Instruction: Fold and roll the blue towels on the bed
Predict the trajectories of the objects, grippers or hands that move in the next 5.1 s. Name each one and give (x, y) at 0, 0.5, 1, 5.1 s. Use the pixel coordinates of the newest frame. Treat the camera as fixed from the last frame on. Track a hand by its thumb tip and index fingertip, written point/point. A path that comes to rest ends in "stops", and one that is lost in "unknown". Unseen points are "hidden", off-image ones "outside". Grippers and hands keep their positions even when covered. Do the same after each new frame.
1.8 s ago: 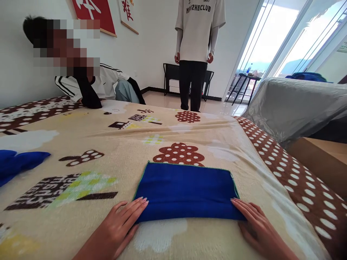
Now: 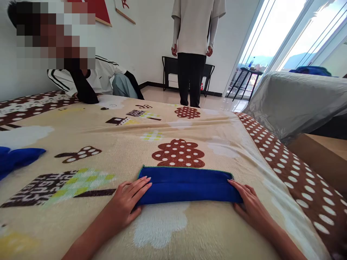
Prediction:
blue towel with green trim: (187, 186) (189, 175) (190, 172) (260, 144)
blue towel with white tag: (15, 159) (15, 159) (15, 159) (156, 182)
left hand: (136, 201)/(152, 186) (157, 170)/(164, 163) (163, 182)/(165, 164) (137, 187)/(137, 177)
right hand: (235, 200)/(229, 184) (222, 173)/(215, 166) (219, 180)/(216, 165) (230, 210)/(224, 201)

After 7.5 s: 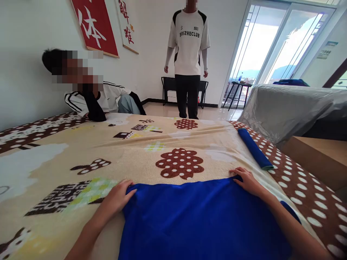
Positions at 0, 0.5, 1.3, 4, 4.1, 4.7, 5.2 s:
blue towel with white tag: (203, 222) (189, 211) (189, 192) (185, 189) (185, 189) (183, 193) (184, 189)
left hand: (138, 188)/(134, 186) (111, 160)/(111, 159) (131, 151)/(127, 153) (96, 202)/(95, 188) (122, 178)/(124, 169) (143, 161)/(142, 155) (184, 165)/(188, 156)
right hand: (233, 177)/(228, 171) (249, 166)/(253, 171) (231, 157)/(232, 157) (274, 190)/(270, 184) (252, 171)/(251, 169) (238, 156)/(241, 158) (187, 164)/(187, 156)

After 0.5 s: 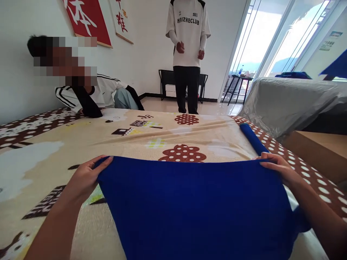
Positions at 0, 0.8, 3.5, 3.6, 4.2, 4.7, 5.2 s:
blue towel with white tag: (198, 209) (195, 189) (191, 186) (191, 186) (188, 190) (190, 186) (189, 190)
left hand: (115, 158)/(113, 157) (134, 148)/(129, 150) (101, 202)/(99, 187) (127, 177)/(128, 168) (147, 158)/(145, 152) (189, 162)/(193, 153) (138, 158)/(138, 151)
right hand: (258, 163)/(261, 167) (236, 153)/(237, 153) (282, 186)/(277, 180) (258, 167)/(257, 165) (243, 152)/(246, 154) (192, 161)/(191, 153) (235, 156)/(236, 150)

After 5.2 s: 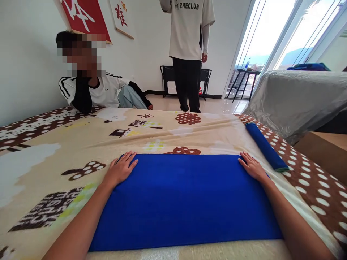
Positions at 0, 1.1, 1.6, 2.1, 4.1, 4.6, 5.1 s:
blue towel with white tag: (189, 196) (188, 193) (188, 191) (187, 192) (187, 195) (199, 198) (215, 162)
left hand: (135, 162)/(135, 153) (158, 164)/(157, 155) (133, 162)/(130, 156) (167, 165)/(166, 156) (193, 156)/(191, 152) (192, 139)/(189, 140) (73, 77)/(88, 65)
right hand: (240, 160)/(240, 153) (225, 165)/(225, 156) (243, 162)/(247, 156) (216, 163)/(218, 154) unknown

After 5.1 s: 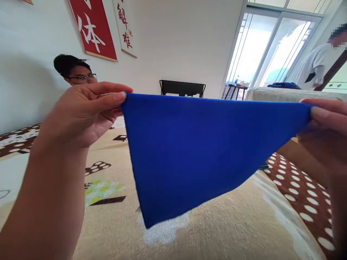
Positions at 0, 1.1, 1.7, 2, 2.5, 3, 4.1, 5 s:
blue towel with white tag: (201, 148) (182, 184) (183, 187) (183, 188) (183, 190) (182, 191) (182, 196) (182, 194)
left hand: (129, 97)/(131, 91) (141, 218)/(143, 215) (137, 224)/(135, 219) (132, 229)/(132, 221) (127, 220)/(127, 210) (159, 223)/(163, 200) (163, 154)/(159, 154) (170, 154)/(167, 152)
right hand: (301, 107)/(294, 96) (225, 203)/(222, 204) (232, 217)/(229, 206) (235, 225)/(229, 218) (240, 218)/(235, 214) (212, 221)/(211, 200) (193, 159)/(195, 153) (196, 159)/(195, 152)

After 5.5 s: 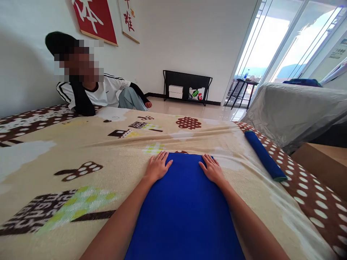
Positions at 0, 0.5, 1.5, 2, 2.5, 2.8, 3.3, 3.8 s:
left hand: (172, 162)/(170, 154) (185, 207)/(194, 191) outside/(155, 246) unknown
right hand: (199, 164)/(202, 156) (189, 211)/(184, 192) outside/(228, 241) (249, 254)/(235, 249) (238, 235)/(233, 230) (242, 240)/(230, 228) (215, 233)/(219, 230) outside/(188, 233)

